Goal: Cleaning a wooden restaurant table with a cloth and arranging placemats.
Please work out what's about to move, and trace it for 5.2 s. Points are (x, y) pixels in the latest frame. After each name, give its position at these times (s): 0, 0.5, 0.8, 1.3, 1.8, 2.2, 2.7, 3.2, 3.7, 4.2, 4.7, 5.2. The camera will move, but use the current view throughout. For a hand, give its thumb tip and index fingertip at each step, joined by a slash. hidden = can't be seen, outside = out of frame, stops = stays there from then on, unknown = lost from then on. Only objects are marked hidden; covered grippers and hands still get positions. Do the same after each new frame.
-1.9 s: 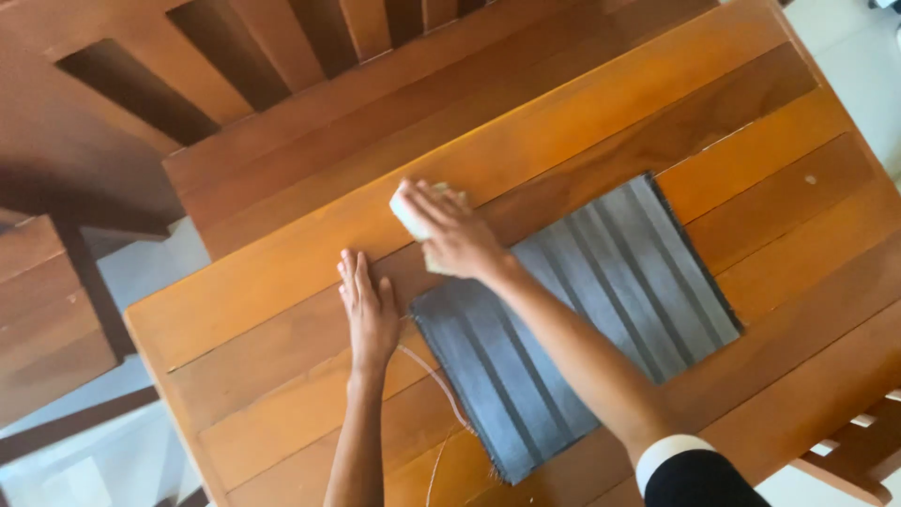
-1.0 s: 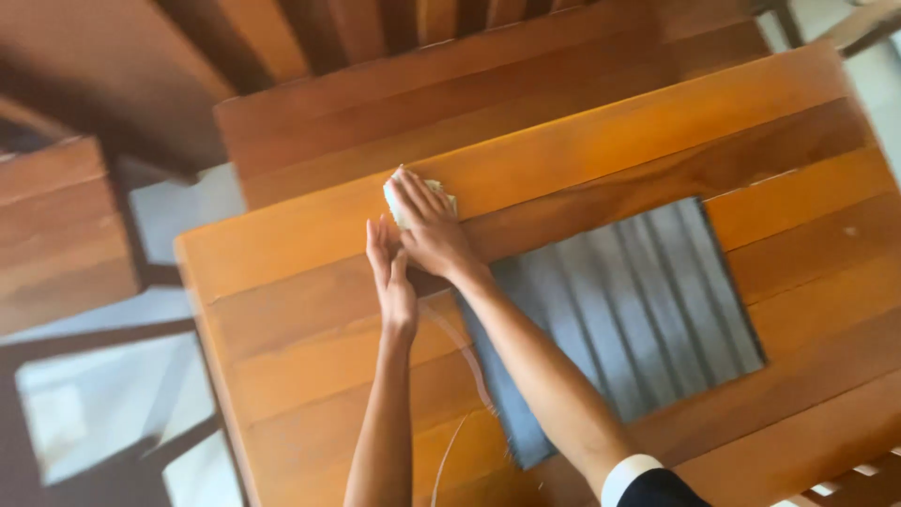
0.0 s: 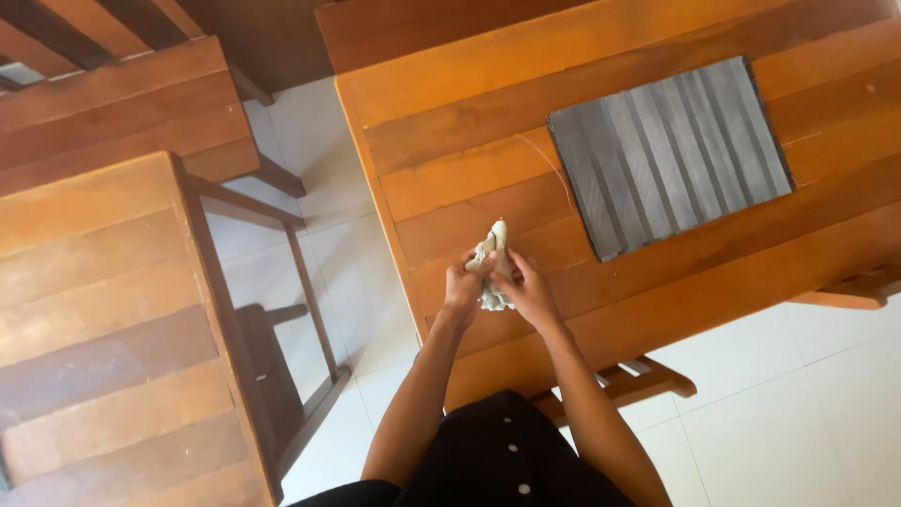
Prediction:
pale folded cleaning cloth: (491, 268) (511, 308) (476, 327) (344, 378) (298, 414) (201, 462) (155, 337) (159, 436) (149, 371) (163, 321) (174, 392) (125, 478)
left hand: (497, 256)/(491, 247) (500, 294)/(505, 293) (451, 308)/(449, 304) (331, 374)/(319, 341) (282, 411)/(266, 373) (149, 422)/(128, 401) (110, 416)/(86, 387) (87, 419)/(84, 395) (94, 422)/(89, 399) (84, 421)/(84, 395) (88, 418)/(85, 396) (88, 422)/(80, 390)
right hand: (490, 280)/(503, 248) (510, 314)/(530, 274) (509, 325)/(505, 307) (371, 378)/(378, 357) (326, 412)/(336, 386) (216, 464)/(236, 425) (151, 351)/(130, 326) (155, 458)/(125, 439) (147, 387)/(133, 355) (158, 329)/(154, 298) (165, 406)/(164, 373) (101, 506)/(100, 472)

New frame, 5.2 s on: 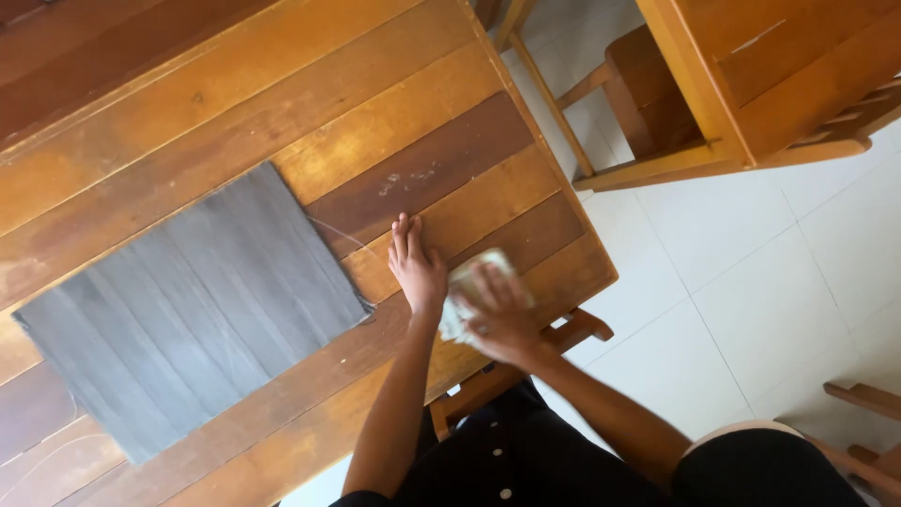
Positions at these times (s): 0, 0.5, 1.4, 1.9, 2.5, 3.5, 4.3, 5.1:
pale folded cleaning cloth: (480, 293) (563, 252) (433, 48) (228, 77) (426, 149) (412, 246) (473, 290) (473, 290)
stack of grey striped placemats: (194, 310) (194, 310) (194, 310) (194, 310) (194, 310) (194, 310) (215, 310) (205, 310)
left hand: (425, 251)/(412, 219) (420, 256)/(417, 224) (360, 183)/(342, 180) (366, 191)/(357, 194) (333, 186)/(330, 182) (272, 257)/(254, 228) (114, 370)/(71, 390) (124, 366)/(81, 383)
right hand: (464, 326)/(456, 293) (550, 257)/(564, 223) (411, 67)/(420, 23) (231, 127)/(191, 86) (418, 184)/(404, 146) (412, 277)/(391, 248) (309, 261)/(331, 229) (309, 257)/(325, 226)

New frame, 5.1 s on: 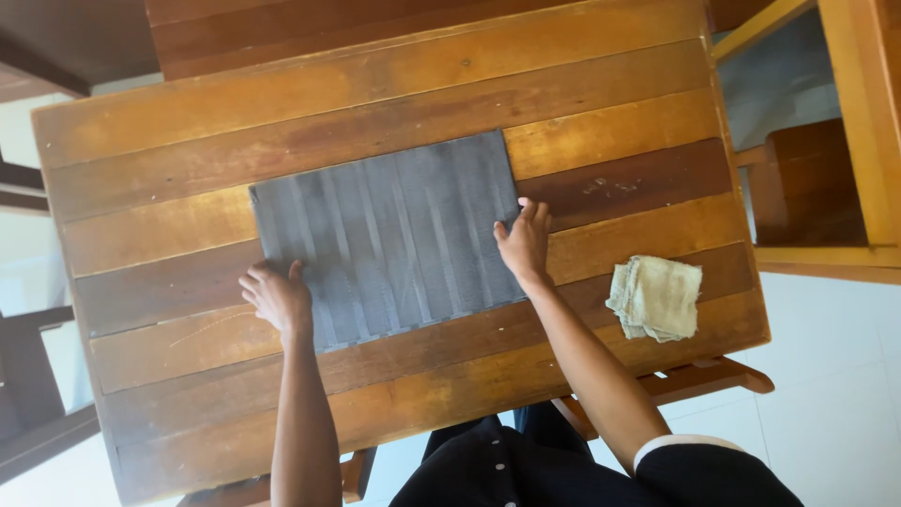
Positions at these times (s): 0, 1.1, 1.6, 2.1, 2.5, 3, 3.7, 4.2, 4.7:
pale folded cleaning cloth: (656, 297) (616, 336) (643, 242) (620, 81) (363, 68) (464, 64) (521, 67) (299, 98) (661, 171)
left hand: (301, 265)/(263, 267) (525, 346)/(527, 327) (455, 276)/(450, 260) (197, 206)/(167, 184) (252, 173)/(238, 142) (268, 160)/(250, 127) (266, 157)/(248, 130) (263, 161)/(247, 131) (259, 159)/(240, 127)
right hand: (498, 223)/(524, 200) (564, 352)/(569, 317) (610, 240)/(642, 205) (599, 65)/(644, 50) (347, 90)/(364, 46) (458, 69)/(496, 33) (517, 67)/(554, 34) (305, 124)/(300, 72) (651, 169)/(694, 149)

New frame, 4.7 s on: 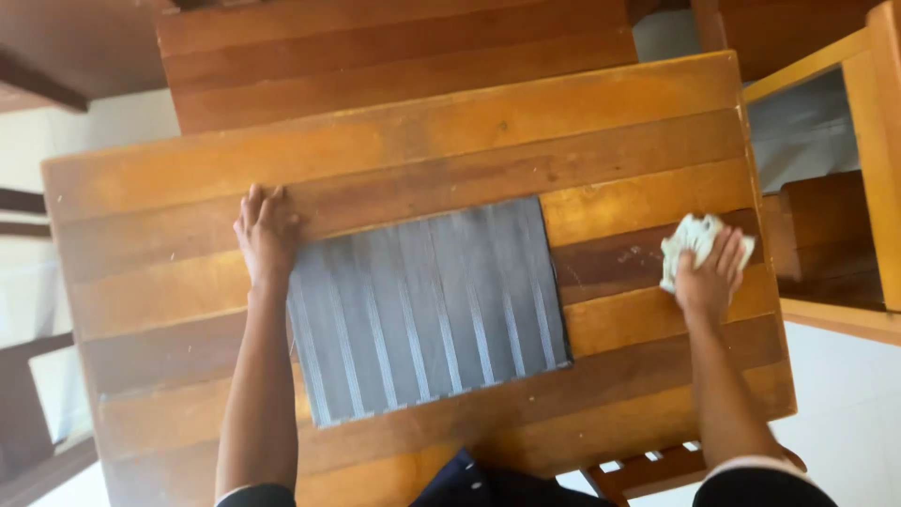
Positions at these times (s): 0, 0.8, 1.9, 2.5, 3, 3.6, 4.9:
pale folded cleaning cloth: (704, 255) (506, 436) (397, 455) (589, 408) (388, 469) outside (211, 348)
left hand: (292, 229)/(273, 197) (404, 476)/(391, 452) (368, 491)/(359, 457) (361, 505)/(352, 472) outside/(303, 482) outside (141, 475)/(137, 452)
right hand: (690, 247)/(733, 228) (477, 441)/(520, 416) (368, 470)/(391, 430) (566, 409)/(607, 387) (363, 494)/(377, 446) outside (174, 375)/(178, 328)

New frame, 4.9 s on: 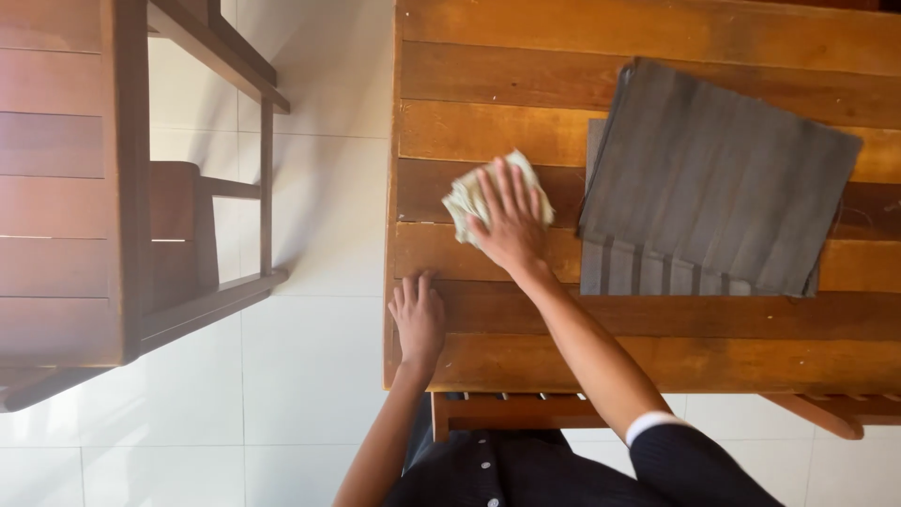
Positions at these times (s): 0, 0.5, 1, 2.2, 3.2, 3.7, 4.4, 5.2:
pale folded cleaning cloth: (496, 199) (462, 261) stops
stack of grey striped placemats: (715, 180) (715, 180) (714, 186) (708, 181) (705, 216) (692, 215) (716, 212) (804, 190)
left hand: (431, 295)/(430, 273) (439, 286)/(429, 269) (605, 222)/(592, 197) (590, 224)/(573, 208) (593, 281)/(578, 284) (597, 255)/(568, 247) (637, 221)/(608, 209) (672, 245)/(650, 244)
right hand: (470, 213)/(485, 169) (460, 282)/(460, 241) (791, 241)/(822, 246) (798, 226)/(812, 223) (801, 236)/(805, 230) (788, 232)/(816, 216) (813, 223)/(822, 210) (871, 252)/(875, 248)

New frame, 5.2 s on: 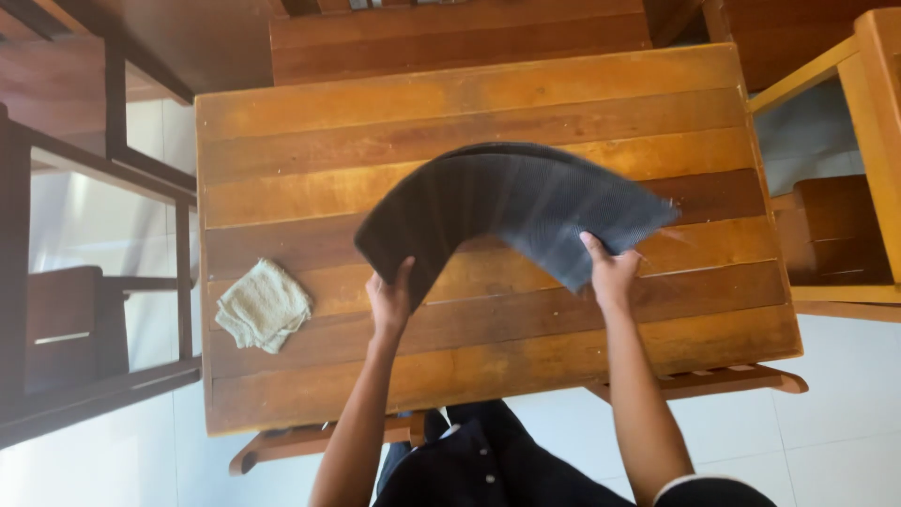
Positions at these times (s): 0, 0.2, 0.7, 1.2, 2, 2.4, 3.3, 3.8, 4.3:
pale folded cleaning cloth: (263, 306) (263, 306) (263, 306) (263, 306) (263, 306) (261, 302) (229, 340) (253, 308) (275, 289)
stack of grey striped placemats: (507, 194) (509, 227) (499, 225) stops
left hand: (409, 256)/(403, 259) (408, 239)/(399, 230) (406, 240)/(391, 235) (406, 237)/(387, 231) (400, 246)/(363, 234) (273, 297)/(247, 280) (252, 348)/(251, 316) (276, 306)/(264, 276) (296, 286)/(286, 257)
right hand: (584, 235)/(594, 231) (599, 227)/(602, 217) (596, 212)/(602, 203) (596, 206)/(604, 197) (597, 212)/(624, 197) (446, 286)/(447, 265) (324, 350)/(323, 318) (335, 343)/(337, 309) (326, 317)/(324, 286)

